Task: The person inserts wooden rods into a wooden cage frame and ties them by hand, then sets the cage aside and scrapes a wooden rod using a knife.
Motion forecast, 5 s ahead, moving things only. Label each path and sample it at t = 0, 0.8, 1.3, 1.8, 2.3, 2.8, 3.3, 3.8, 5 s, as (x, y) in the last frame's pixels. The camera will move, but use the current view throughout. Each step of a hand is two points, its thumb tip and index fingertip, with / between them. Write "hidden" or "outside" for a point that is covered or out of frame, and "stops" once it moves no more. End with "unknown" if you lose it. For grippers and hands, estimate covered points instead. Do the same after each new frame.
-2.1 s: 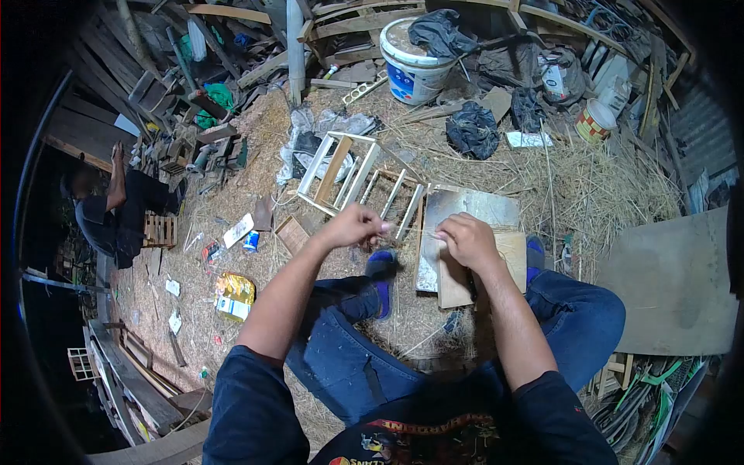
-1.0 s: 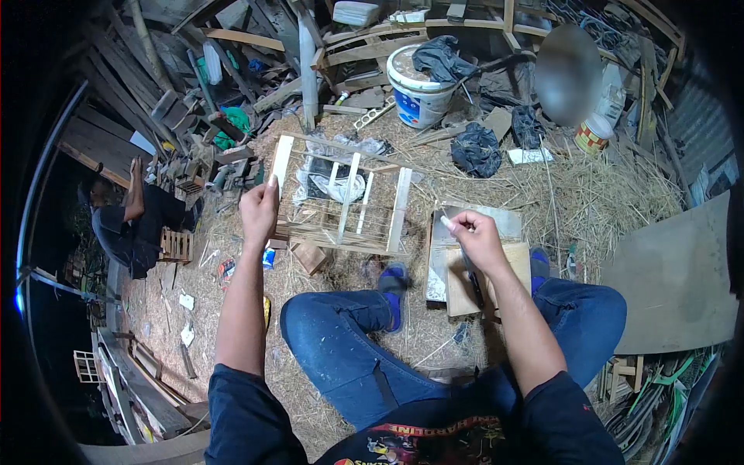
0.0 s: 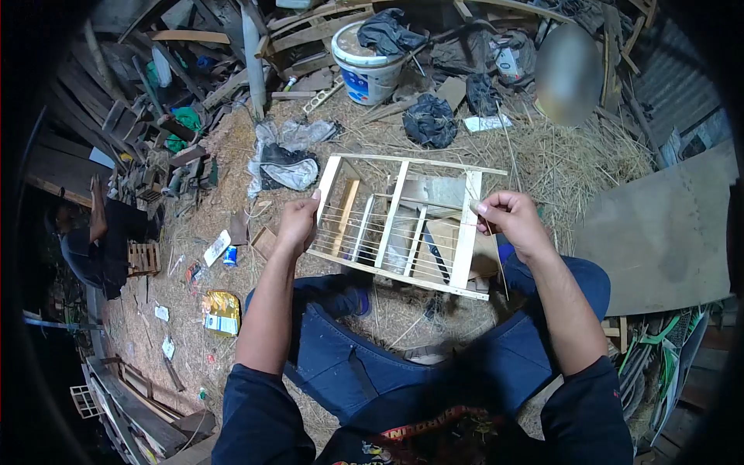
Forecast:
thin wooden rod: (493, 241) (442, 223) (440, 233) stops
right hand: (476, 206)/(477, 213) (450, 223)/(450, 222) (448, 234)/(447, 229) stops

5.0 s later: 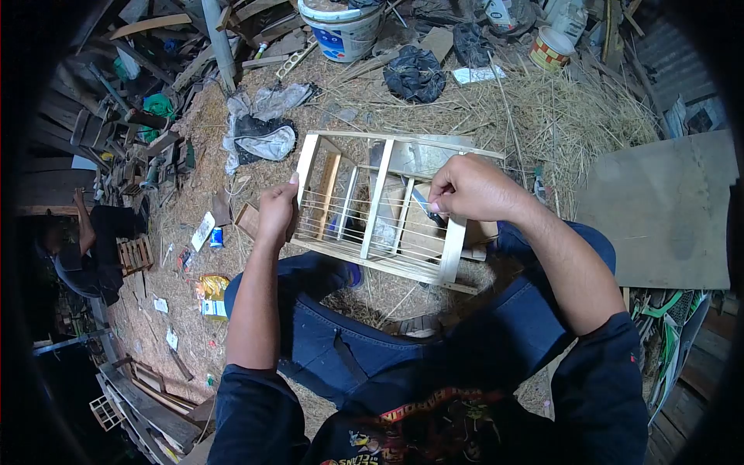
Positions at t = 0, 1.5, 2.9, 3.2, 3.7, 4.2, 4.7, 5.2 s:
wooden cage frame: (381, 206) (383, 209) (384, 208) (385, 208) (396, 213) stops
thin wooden rod: (423, 205) (412, 205) (378, 203) (373, 205) (385, 210) (390, 213) stops
left hand: (294, 178)/(302, 196) (296, 180)/(304, 199) (298, 180)/(308, 200) (299, 180)/(310, 199) (311, 183)/(318, 204) (313, 180)/(323, 199) stops
right hand: (436, 209)/(435, 202) (427, 204)/(429, 204) (363, 200)/(370, 195) (344, 196)/(352, 194) (324, 195)/(338, 192) (332, 192)/(346, 191) (345, 194)/(351, 193) (342, 192)/(352, 194)

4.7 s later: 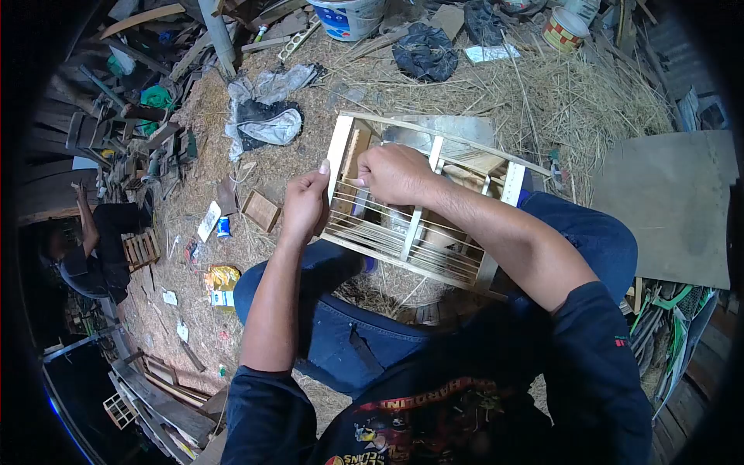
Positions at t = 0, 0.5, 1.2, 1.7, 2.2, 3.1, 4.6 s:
thin wooden rod: (414, 205) (412, 204) (412, 204) (412, 204) (412, 204) (418, 199) (427, 158)
right hand: (362, 183)/(368, 181) (359, 180)/(369, 182) (357, 180)/(370, 182) (359, 180)/(368, 183) (354, 179)/(368, 181) (437, 200)/(446, 193) (420, 157)/(428, 150)

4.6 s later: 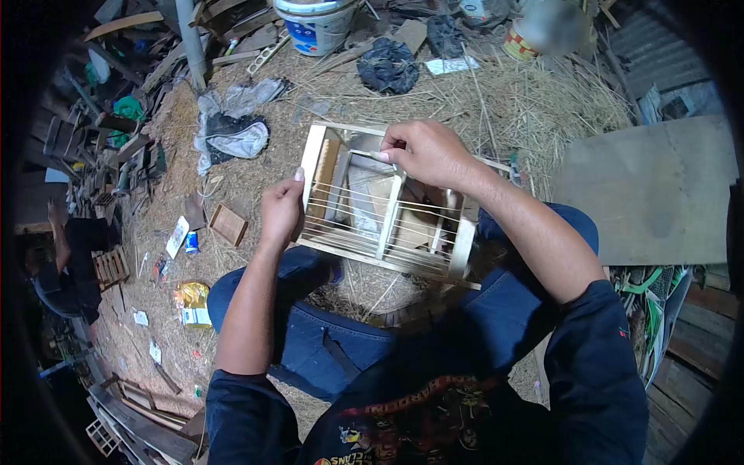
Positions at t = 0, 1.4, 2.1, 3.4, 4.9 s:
wooden cage frame: (389, 203) (393, 198) (392, 200) (420, 170) (409, 174)
thin wooden rod: (389, 159) (382, 205) (385, 205) (435, 160) (396, 169)
left hand: (300, 174)/(311, 191) (303, 173)/(311, 193) (300, 173)/(310, 195) (350, 259)/(361, 274) (335, 149)/(328, 133)
right hand: (383, 158)/(390, 153) (326, 183)/(338, 186) (333, 182)/(341, 185) (466, 58)/(462, 69) (447, 134)/(448, 123)

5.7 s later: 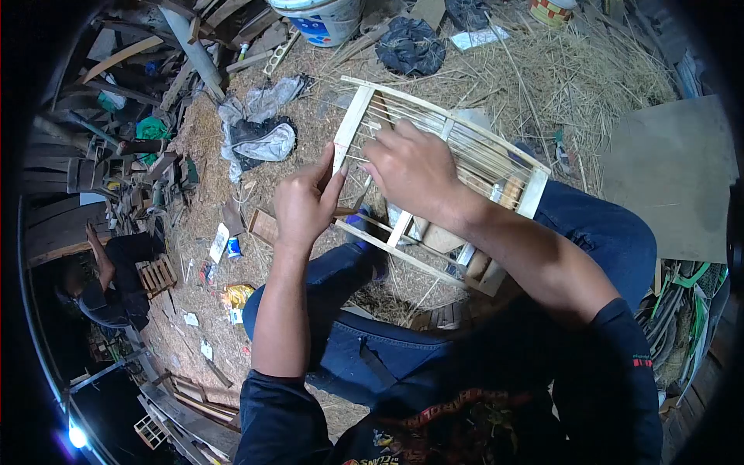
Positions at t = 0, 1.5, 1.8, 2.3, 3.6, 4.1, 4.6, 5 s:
wooden cage frame: (436, 184) (434, 186) (433, 183) (433, 183) (429, 183) (429, 182) (422, 177) (418, 175)
thin wooden rod: (424, 186) (424, 181) (423, 177) (422, 178) (414, 172) (415, 173) (411, 177) (409, 176)

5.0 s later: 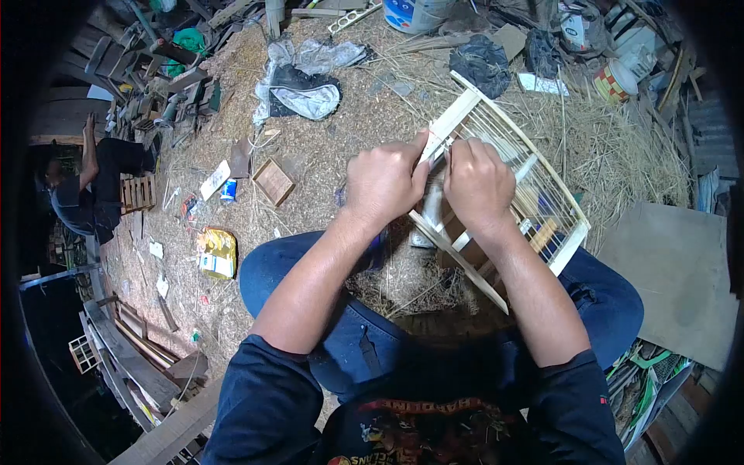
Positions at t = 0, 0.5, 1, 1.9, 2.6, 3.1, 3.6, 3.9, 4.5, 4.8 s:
wooden cage frame: (498, 192) (497, 191) (503, 196) (500, 214) (483, 138) (499, 101) (440, 242) (383, 205) (308, 97) (336, 108)
thin wooden rod: (488, 189) (490, 189) (495, 195) (496, 209) (476, 142) (490, 115) (443, 230) (379, 201) hidden hidden
left hand: (426, 163)/(424, 136) (426, 167)/(428, 136) (428, 169)/(427, 136) (421, 167)/(414, 134) (322, 163)/(284, 125) (358, 191)/(347, 162) (226, 123)/(244, 91) (195, 133)/(231, 145) (253, 117)/(264, 131) (297, 140)/(305, 148)
right hand: (455, 157)/(460, 162) (453, 157)/(455, 154) (464, 168)/(466, 170) (594, 216)/(588, 216) (624, 234)/(604, 220) (678, 179)/(650, 153) (597, 44)/(548, 43) (376, 35)/(377, 22) (338, 95)/(337, 85) (372, 127)/(372, 122)

